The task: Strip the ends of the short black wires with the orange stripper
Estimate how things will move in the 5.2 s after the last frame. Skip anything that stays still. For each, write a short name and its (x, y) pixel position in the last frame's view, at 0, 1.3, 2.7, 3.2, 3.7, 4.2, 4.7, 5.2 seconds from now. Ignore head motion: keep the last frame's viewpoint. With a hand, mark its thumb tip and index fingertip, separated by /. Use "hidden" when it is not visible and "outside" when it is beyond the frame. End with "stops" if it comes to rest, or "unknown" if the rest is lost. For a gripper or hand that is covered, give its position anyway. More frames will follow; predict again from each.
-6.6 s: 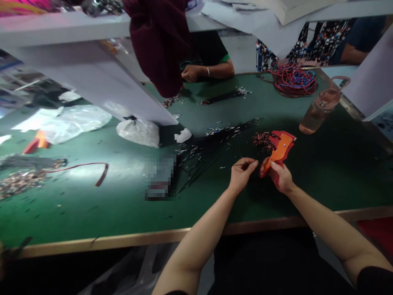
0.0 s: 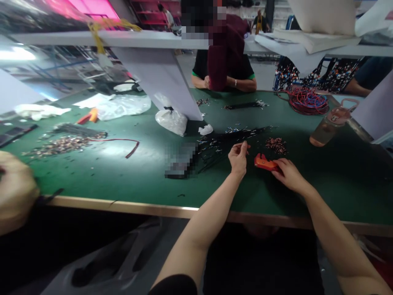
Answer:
orange and red wire stripper: (267, 165) (270, 151) (277, 149) (271, 154) (270, 156) stops
short black wire: (245, 143) (256, 149) (254, 147) (249, 143) (251, 144) stops
left hand: (247, 140)/(246, 145) (259, 147)/(258, 149) (257, 145)/(255, 147) (251, 141)/(248, 144) (254, 143)/(250, 145) (254, 143)/(250, 145) stops
right hand: (273, 170)/(271, 162) (264, 163)/(265, 158) (273, 160)/(270, 161) (270, 167)/(263, 166) (268, 170)/(261, 168) (268, 170)/(263, 169) (265, 169)/(265, 174) (265, 169)/(272, 178)

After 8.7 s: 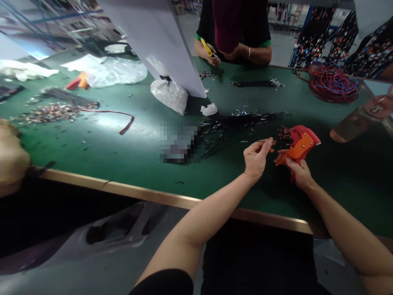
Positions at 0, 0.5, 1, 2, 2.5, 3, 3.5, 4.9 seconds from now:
orange and red wire stripper: (300, 147) (295, 148) (298, 147) (293, 149) (287, 155) (287, 156) (286, 157) (268, 169)
short black wire: (269, 141) (275, 146) (276, 147) (258, 135) (263, 136) (264, 137) (264, 137) (253, 128)
left hand: (274, 138)/(273, 143) (280, 143)/(278, 145) (283, 146)/(281, 148) (260, 129)/(262, 138) (263, 129)/(265, 140) (265, 130)/(266, 141) (266, 130)/(266, 141) (257, 124)/(257, 131)
right hand: (284, 157)/(278, 153) (281, 157)/(276, 157) (285, 154)/(282, 165) (291, 156)/(278, 165) (286, 165)/(271, 169) (283, 167)/(272, 171) (279, 167)/(276, 176) (272, 173)/(274, 163)

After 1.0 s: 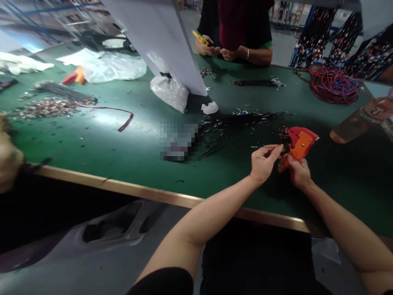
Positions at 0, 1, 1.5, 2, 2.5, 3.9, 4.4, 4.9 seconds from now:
orange and red wire stripper: (300, 147) (295, 149) (289, 155) (289, 156) (288, 157) (268, 169) (272, 169) (272, 169)
short black wire: (278, 147) (260, 135) (264, 135) (265, 137) (266, 137) (255, 127) (276, 145) (268, 139)
left hand: (285, 146)/(282, 148) (262, 129)/(264, 138) (265, 128)/(266, 140) (267, 129)/(268, 141) (268, 129)/(268, 141) (259, 124)/(259, 130) (282, 146)/(280, 146) (274, 137)/(270, 141)
right hand: (286, 154)/(283, 164) (293, 156)/(279, 165) (287, 165)/(272, 168) (285, 167)/(273, 170) (280, 167)/(277, 176) (273, 173)/(275, 163) (285, 157)/(283, 154) (296, 149)/(292, 149)

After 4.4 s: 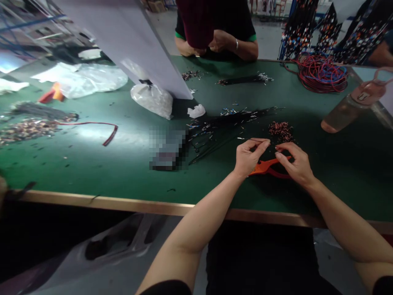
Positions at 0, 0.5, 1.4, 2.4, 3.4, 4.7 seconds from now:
orange and red wire stripper: (264, 166) (264, 166) (260, 165) (275, 142) (282, 142) (276, 145)
short black wire: (265, 142) (256, 137) (239, 127) (260, 141) (265, 143) (244, 129)
left hand: (271, 142)/(269, 143) (262, 134)/(259, 138) (241, 123)/(241, 129) (268, 138)/(264, 140) (272, 142)/(270, 143) (246, 122)/(247, 133)
right hand: (276, 153)/(274, 151) (287, 143)/(284, 144) (273, 171)/(267, 158) (274, 155)/(270, 150) (277, 153)/(279, 162) (276, 162)/(267, 156)

